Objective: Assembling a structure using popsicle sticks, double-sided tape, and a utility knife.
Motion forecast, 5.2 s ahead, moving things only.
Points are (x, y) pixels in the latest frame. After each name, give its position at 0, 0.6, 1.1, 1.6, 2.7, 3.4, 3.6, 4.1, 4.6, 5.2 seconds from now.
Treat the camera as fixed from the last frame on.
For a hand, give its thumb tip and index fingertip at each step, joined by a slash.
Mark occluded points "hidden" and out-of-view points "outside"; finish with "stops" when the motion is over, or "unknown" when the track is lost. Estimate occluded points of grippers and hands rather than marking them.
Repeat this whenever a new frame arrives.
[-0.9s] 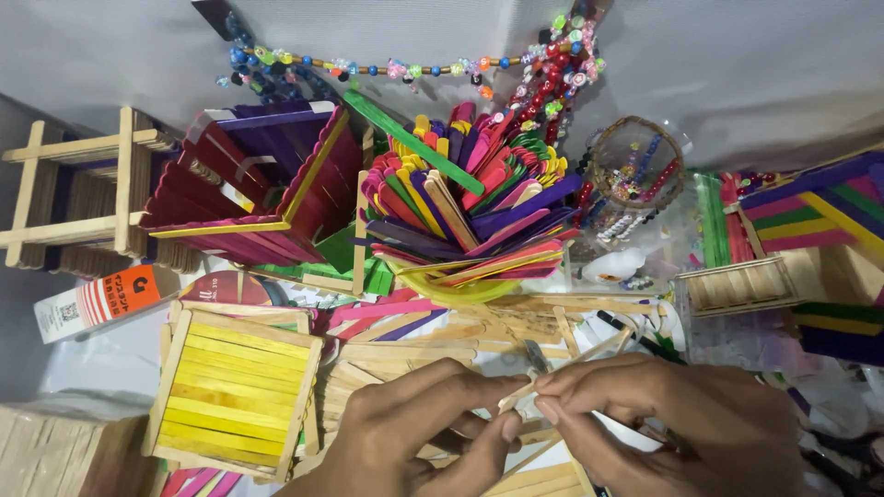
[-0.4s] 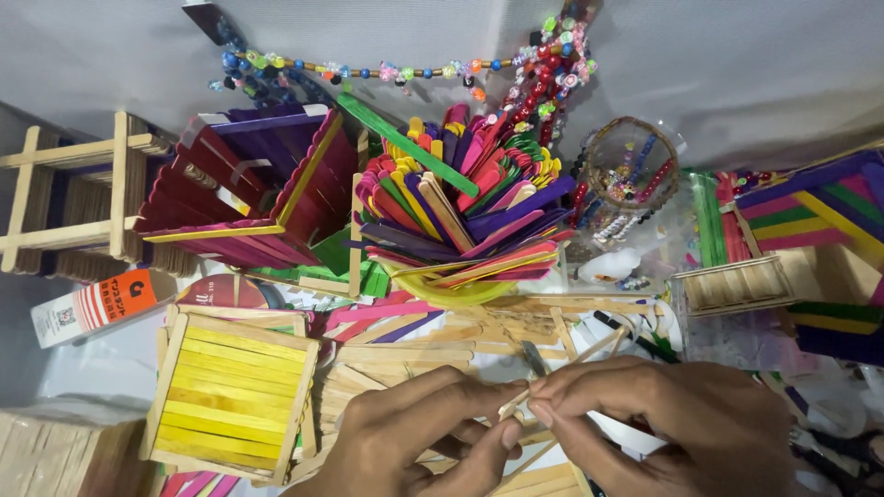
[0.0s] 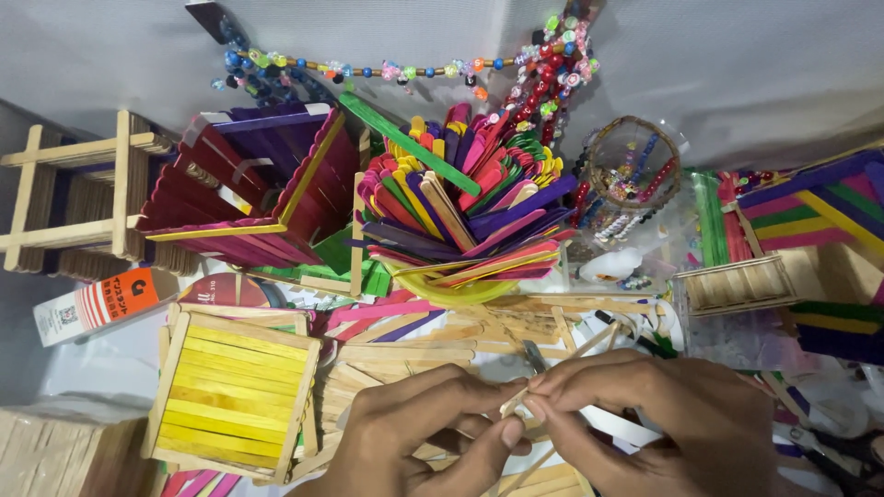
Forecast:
joined plain popsicle sticks: (561, 369) (508, 380) (532, 367) (535, 378) (540, 401) (536, 407) (533, 407) (543, 423) (529, 430) (520, 422)
white double-sided tape roll: (622, 427) (574, 423) (634, 468) (689, 367) (696, 354) (702, 349) (699, 348) (685, 380) (612, 389) (591, 380)
left hand: (519, 418)/(532, 388) (496, 397)/(497, 391) (469, 382)/(464, 383) (474, 408)/(469, 396) (472, 432)/(469, 430) (467, 431)/(472, 429) (466, 436)/(468, 426) (510, 443)/(495, 435) (514, 443)/(513, 422) (495, 435)/(498, 429)
right hand: (530, 381)/(549, 405) (524, 405)/(524, 378) (590, 436)/(572, 380) (617, 444)/(593, 385) (626, 365)/(608, 329) (621, 352)/(616, 324) (621, 349)/(617, 335) (600, 416)/(594, 387) (555, 422)/(548, 393) (555, 436)/(521, 412)

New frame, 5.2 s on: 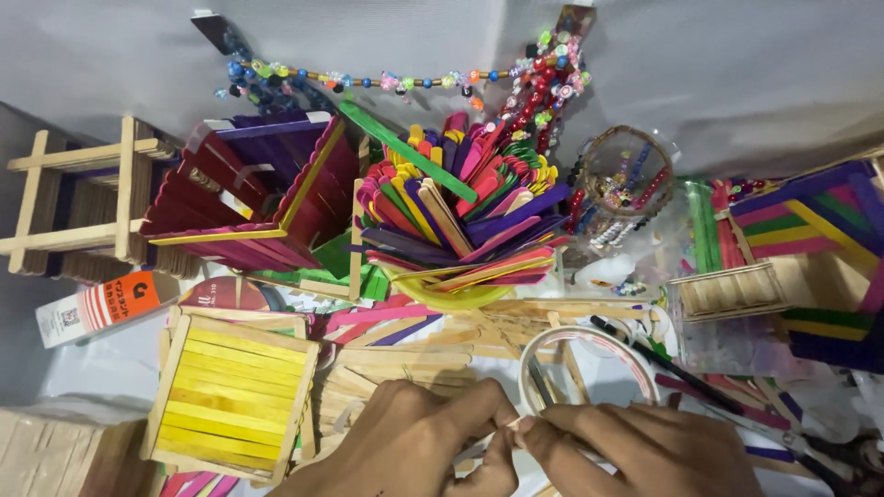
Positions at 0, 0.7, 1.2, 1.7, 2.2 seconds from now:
joined plain popsicle sticks: (517, 425) (521, 431) (513, 408) (555, 353) (548, 403)
white double-sided tape roll: (587, 384) (620, 369) (631, 364) (673, 321) (615, 344)
left hand: (492, 438)/(495, 432) (450, 409)/(457, 423) (412, 386)/(413, 419) (441, 412)/(451, 426) (478, 418)/(492, 406)
right hand: (552, 439)/(518, 416) (604, 492)/(570, 433) (607, 444)/(605, 365) (670, 386)/(711, 323) (612, 396)/(612, 352)

